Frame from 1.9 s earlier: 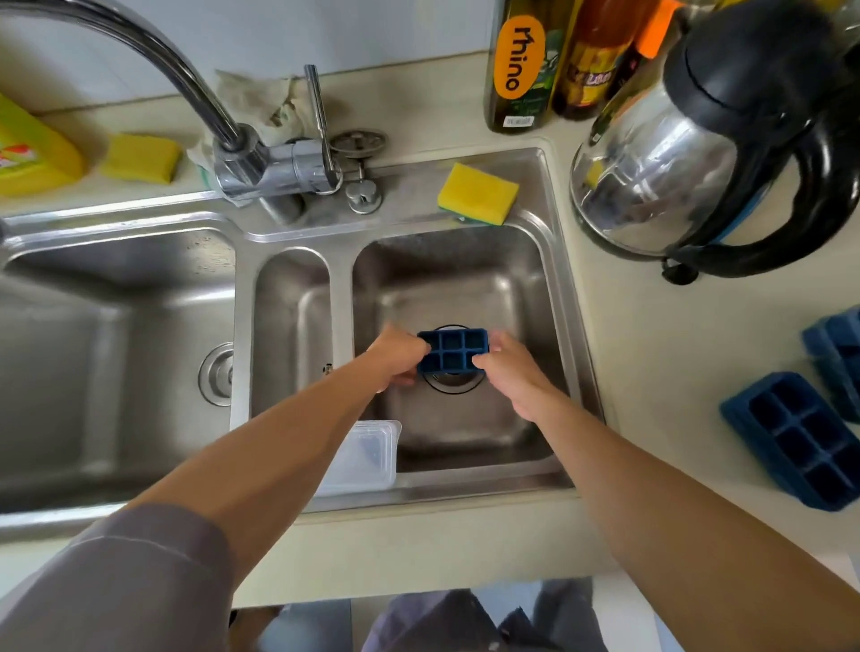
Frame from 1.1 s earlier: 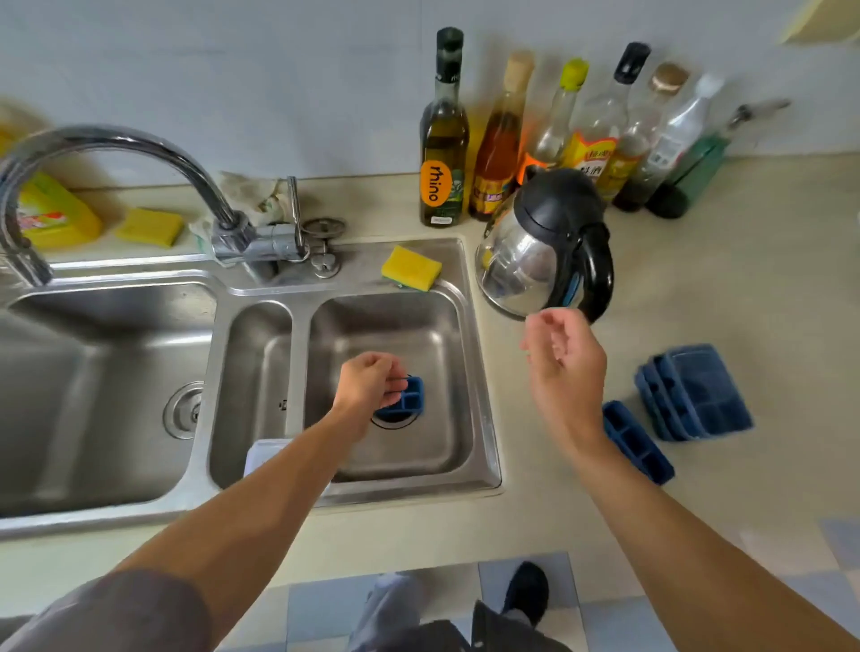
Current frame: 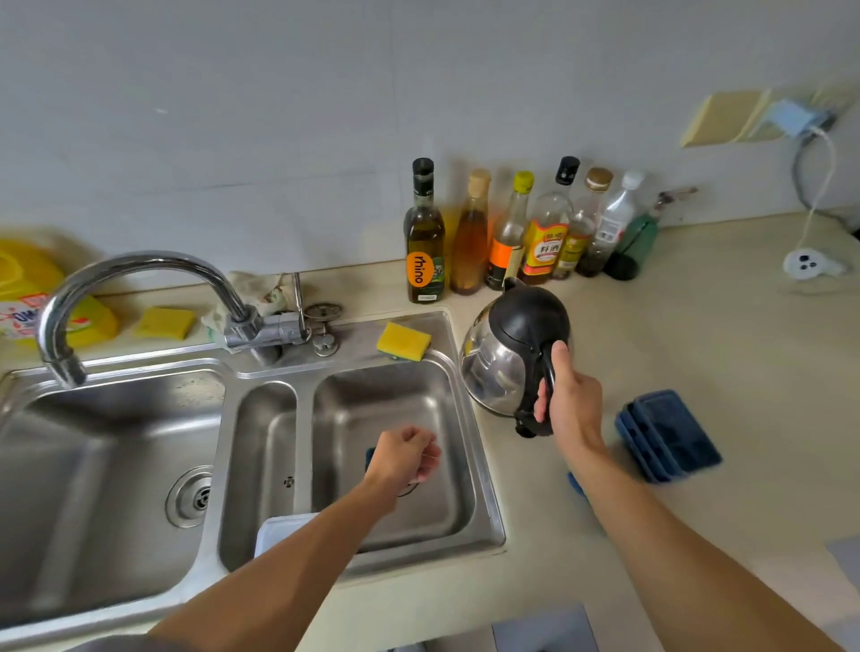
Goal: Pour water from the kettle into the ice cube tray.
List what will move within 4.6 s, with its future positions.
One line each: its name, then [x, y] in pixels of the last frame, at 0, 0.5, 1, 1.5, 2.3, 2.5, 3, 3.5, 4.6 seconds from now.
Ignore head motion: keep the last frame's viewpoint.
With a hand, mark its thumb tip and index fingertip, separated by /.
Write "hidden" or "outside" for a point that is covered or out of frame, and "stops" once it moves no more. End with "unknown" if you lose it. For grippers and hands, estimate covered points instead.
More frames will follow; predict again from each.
steel kettle with black lid and handle: [516, 354] [515, 440] [492, 477] [467, 491] [447, 490] [446, 492] [451, 491] [455, 499] [482, 506]
left hand: [425, 437]/[434, 445] [433, 462]/[442, 464] [423, 479]/[448, 498] [401, 497]/[430, 515] [385, 502]/[413, 526] [386, 504]/[414, 525] [390, 507]/[418, 519] [394, 515]/[420, 525] [417, 518]/[443, 528]
right hand: [556, 343]/[538, 391] [571, 440]/[565, 496] [563, 471]/[566, 530] [518, 475]/[528, 528] [475, 457]/[493, 518] [474, 463]/[492, 518] [482, 467]/[499, 515] [483, 468]/[505, 526] [519, 471]/[544, 538]

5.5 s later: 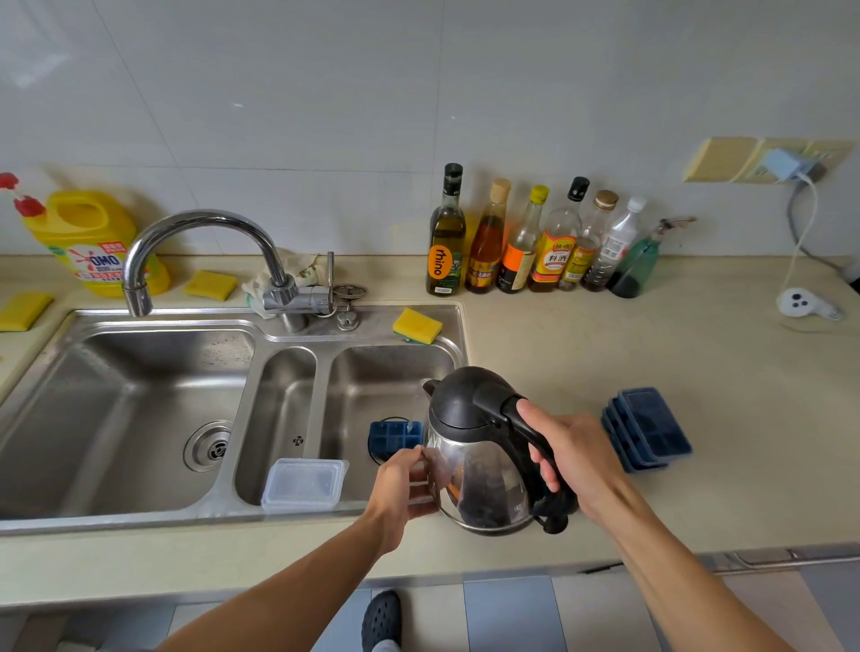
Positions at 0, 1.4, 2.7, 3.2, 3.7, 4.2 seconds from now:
steel kettle with black lid and handle: [480, 448] [494, 400] [527, 327] stops
clear plastic tray lid: [304, 484] [304, 484] [304, 484] [307, 482] [320, 455] [395, 430]
left hand: [419, 453]/[430, 462] [440, 382]/[449, 378] [343, 396]/[344, 397] [255, 493]/[262, 502] [281, 450]/[282, 449] [364, 433]/[368, 418]
right hand: [516, 402]/[528, 454] [548, 374]/[534, 422] [426, 394]/[430, 406] [340, 482]/[353, 492] [346, 451]/[354, 455] [422, 429]/[425, 423]

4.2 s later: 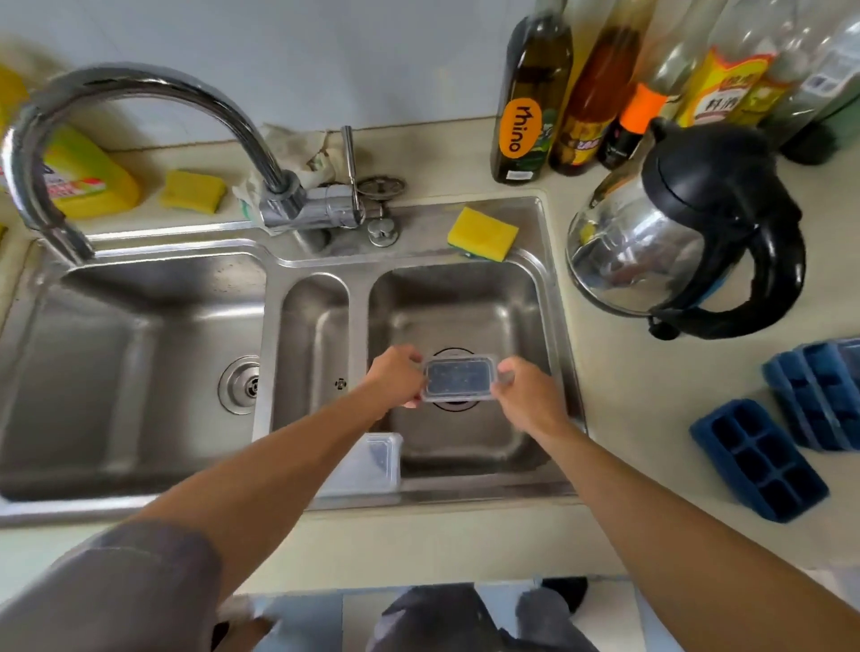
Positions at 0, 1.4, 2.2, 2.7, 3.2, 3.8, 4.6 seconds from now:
blue six-cell ice cube tray: [457, 378] [457, 377] [465, 380] [523, 386] [532, 358] [514, 292] [536, 326]
clear plastic tray lid: [458, 378] [453, 365] [470, 378] [569, 417] [599, 406] [568, 316] [580, 351]
left hand: [421, 386]/[423, 364] [422, 380]/[426, 377] [438, 320]/[426, 352] [473, 321]/[467, 353] [486, 287]/[491, 320] [463, 229]/[495, 286] [542, 256]/[506, 312]
right hand: [495, 380]/[497, 367] [493, 380]/[487, 384] [500, 392]/[491, 396] [538, 319]/[552, 371] [549, 276]/[558, 289] [532, 229]/[531, 306] [534, 188]/[540, 275]

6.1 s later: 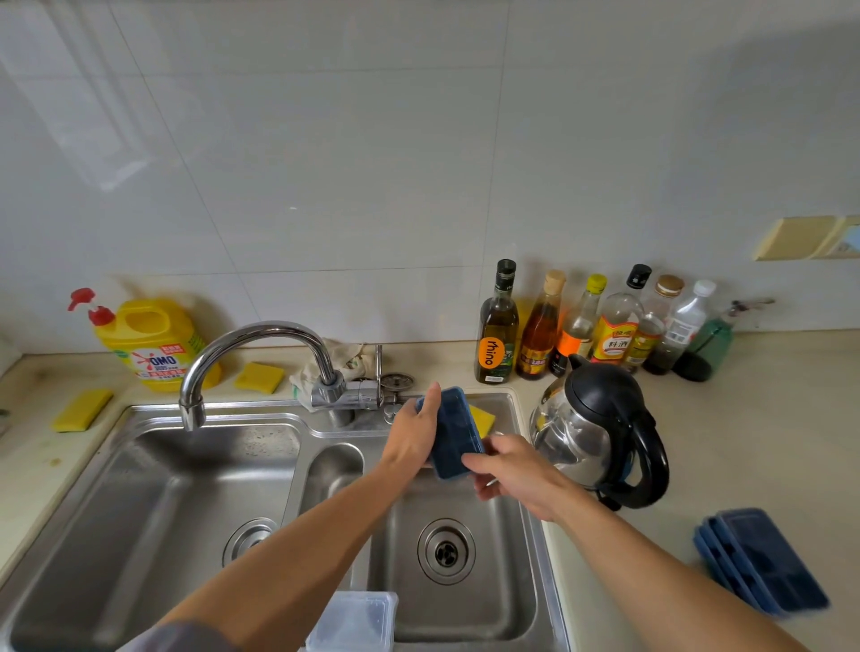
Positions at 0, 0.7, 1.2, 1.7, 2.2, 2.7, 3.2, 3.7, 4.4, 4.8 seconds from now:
blue six-cell ice cube tray: [451, 432] [477, 478] [581, 534] [791, 544] [781, 553] stops
clear plastic tray lid: [451, 430] [477, 477] [581, 533] [789, 540] [779, 549] [788, 552] stops
blue six-cell ice cube tray: [696, 617] [696, 617] [696, 617] [696, 617] [696, 617] [696, 617] [699, 631] [695, 635] [700, 636] [692, 616]
left hand: [433, 384]/[439, 410] [467, 418]/[471, 446] [553, 475]/[552, 504] [765, 540]/[761, 548] [761, 552]/[751, 555] [698, 539]/[693, 548] [645, 599]/[649, 598] [632, 614]/[644, 606] [639, 606]/[649, 602] [637, 582]/[640, 585]
right hand: [463, 459]/[464, 461] [477, 438]/[479, 441] [599, 530]/[589, 521] [813, 546]/[813, 543] [802, 555]/[799, 548] [859, 566]/outside outside outside outside [751, 628]/[753, 643]

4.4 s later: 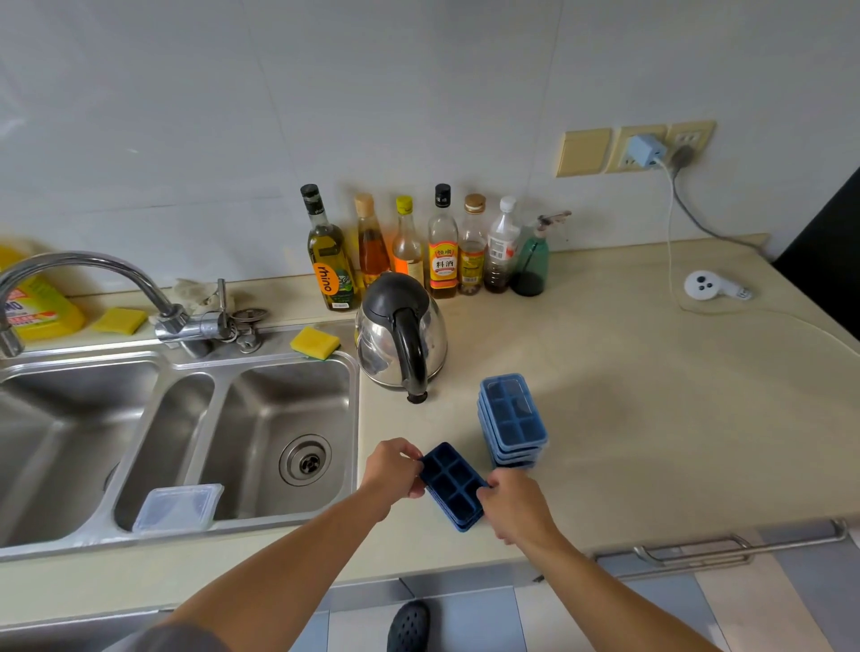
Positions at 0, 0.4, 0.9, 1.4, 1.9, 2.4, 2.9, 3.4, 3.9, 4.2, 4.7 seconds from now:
steel kettle with black lid and handle: [400, 333] [400, 333] [400, 333] [400, 333] [400, 333] [400, 333] [400, 333] [394, 339] [370, 395] [351, 436] [338, 459]
blue six-cell ice cube tray: [453, 485] [440, 467] [334, 431] [309, 449] [315, 462] [303, 454] [294, 457] stops
left hand: [408, 468]/[417, 464] [402, 448]/[406, 451] [295, 419]/[298, 429] [267, 442]/[273, 445] [273, 453]/[278, 459] [279, 427]/[284, 431] [287, 407]/[292, 414] [284, 404]/[291, 411] [308, 420]/[318, 422] [287, 431]/[306, 437] [268, 461]/[291, 468]
right hand: [486, 492]/[485, 502] [467, 467]/[466, 477] [338, 421]/[340, 406] [309, 442]/[311, 431] [314, 452]/[327, 441] [335, 384]/[338, 392] [412, 308]/[415, 347] [398, 316]/[384, 359] [371, 385]/[357, 431] [355, 426]/[346, 476] [317, 428]/[318, 481]

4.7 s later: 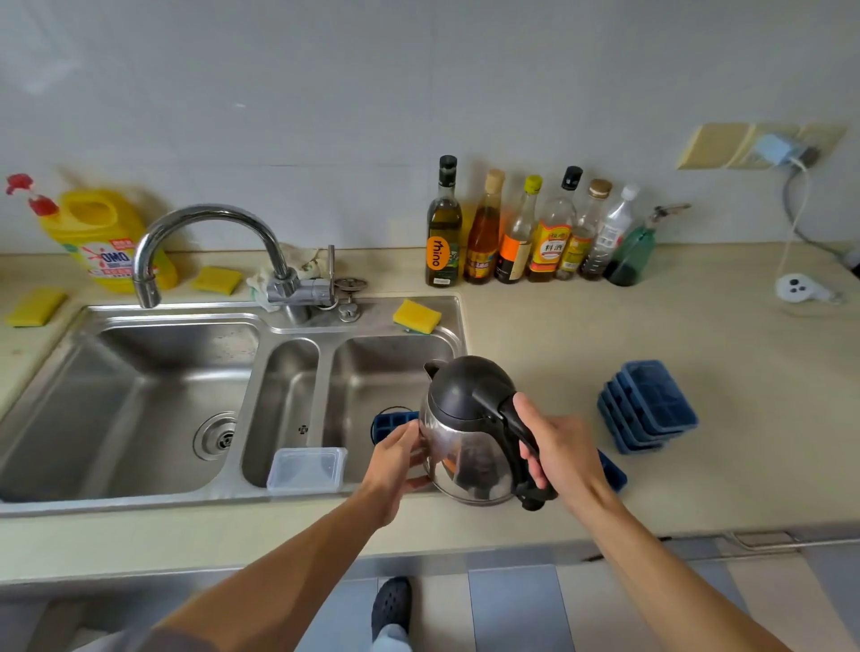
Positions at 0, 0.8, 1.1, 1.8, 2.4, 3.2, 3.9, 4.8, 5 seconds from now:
steel kettle with black lid and handle: [472, 430] [451, 429] [452, 427] [453, 425] [453, 426] [462, 432] [480, 432] [476, 420] [474, 421]
left hand: [417, 428]/[437, 436] [394, 436]/[413, 442] [394, 434]/[412, 439] [397, 434]/[416, 443] [398, 437]/[420, 447] [408, 443]/[427, 456] [422, 441]/[441, 455] [416, 427]/[435, 440] [414, 427]/[433, 440]
right hand: [515, 397]/[518, 448] [466, 381]/[481, 430] [466, 377]/[481, 429] [465, 372]/[485, 424] [466, 373]/[487, 426] [480, 378]/[497, 434] [503, 376]/[517, 436] [498, 358]/[511, 418] [495, 358]/[507, 419]

